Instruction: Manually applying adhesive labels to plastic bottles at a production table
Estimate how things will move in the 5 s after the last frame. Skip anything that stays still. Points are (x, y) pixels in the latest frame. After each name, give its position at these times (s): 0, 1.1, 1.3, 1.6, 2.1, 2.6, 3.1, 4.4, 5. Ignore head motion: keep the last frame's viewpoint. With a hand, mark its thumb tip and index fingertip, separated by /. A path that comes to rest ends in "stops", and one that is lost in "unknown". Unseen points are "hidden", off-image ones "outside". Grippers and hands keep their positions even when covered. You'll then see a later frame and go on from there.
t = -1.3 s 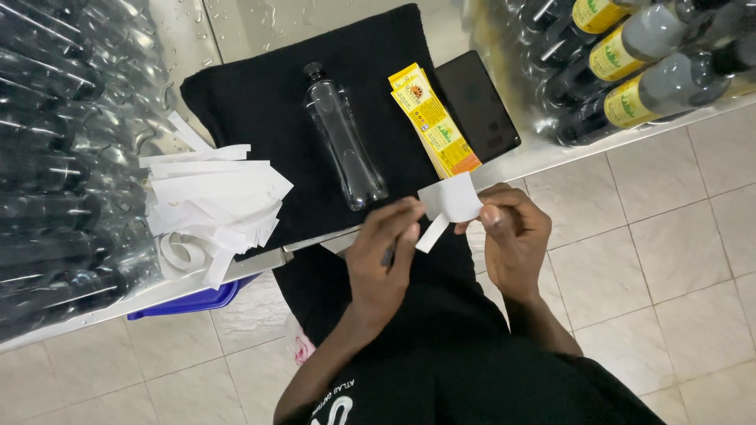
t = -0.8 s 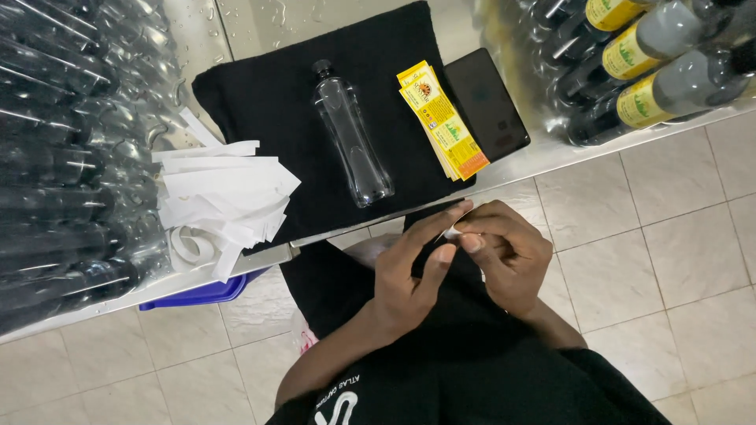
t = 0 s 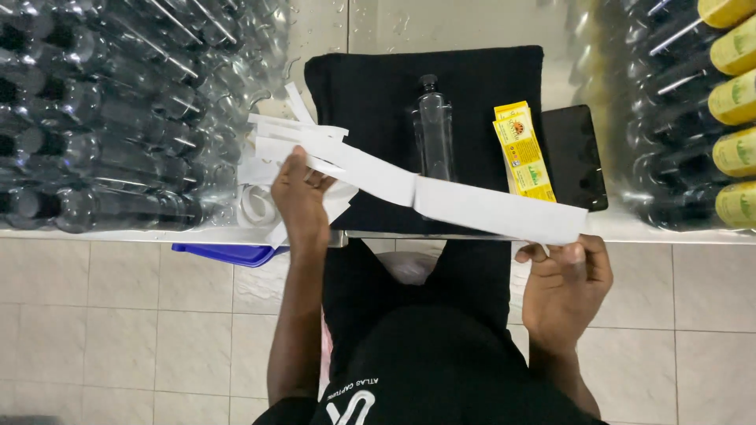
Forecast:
clear plastic bottle with black cap: (435, 139) (435, 139) (435, 139) (435, 139) (435, 139) (435, 139) (435, 139) (442, 136) (505, 157)
yellow adhesive label: (501, 211) (493, 223) (473, 200) (433, 179) (446, 194) (444, 145) (442, 142) (442, 132) (498, 175)
left hand: (298, 152)/(313, 159) (472, 254)/(466, 223) (447, 231)/(433, 202) (405, 191)/(394, 165) (410, 200)/(409, 192) (415, 141)/(404, 126) (416, 137)/(406, 122) (427, 129)/(416, 110) (451, 206)/(431, 184)
right hand: (576, 242)/(568, 237) (511, 254)/(508, 249) (457, 267)/(448, 240) (460, 253)/(446, 243) (480, 198)/(486, 188) (473, 151)/(484, 138) (468, 149)/(486, 130) (459, 156)/(466, 140) (463, 211)/(474, 172)

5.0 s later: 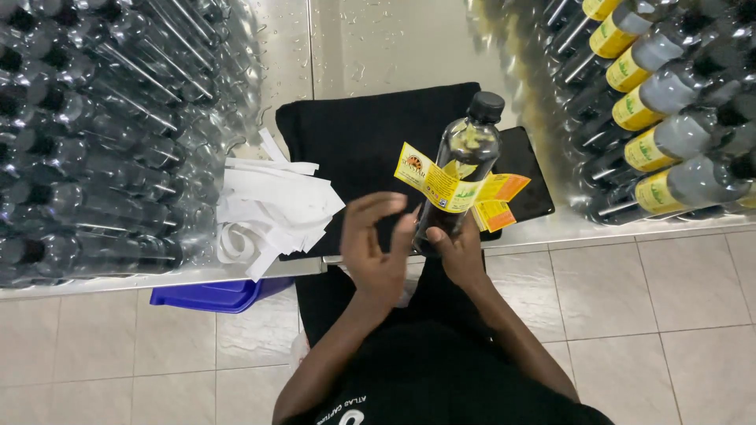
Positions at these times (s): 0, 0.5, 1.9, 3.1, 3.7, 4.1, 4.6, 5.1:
clear plastic bottle with black cap: (458, 175) (454, 190) (407, 196) (405, 210) (412, 210) (415, 207) (419, 211) (466, 228)
yellow adhesive label: (455, 191) (448, 219) (419, 215) (411, 226) (416, 224) (417, 215) (423, 223) (449, 243)
left hand: (410, 215)/(390, 197) (412, 207)/(417, 192) (435, 224)/(368, 147) (428, 209)/(399, 162) (435, 208)/(411, 170) (449, 221)/(416, 180) (463, 243)/(428, 200) (476, 251)/(450, 197)
right hand: (428, 225)/(435, 191) (411, 235)/(445, 203) (404, 255)/(432, 225) (408, 268)/(430, 226) (409, 266)/(438, 225) (411, 265)/(444, 224) (423, 265)/(453, 227) (496, 233)/(515, 174)

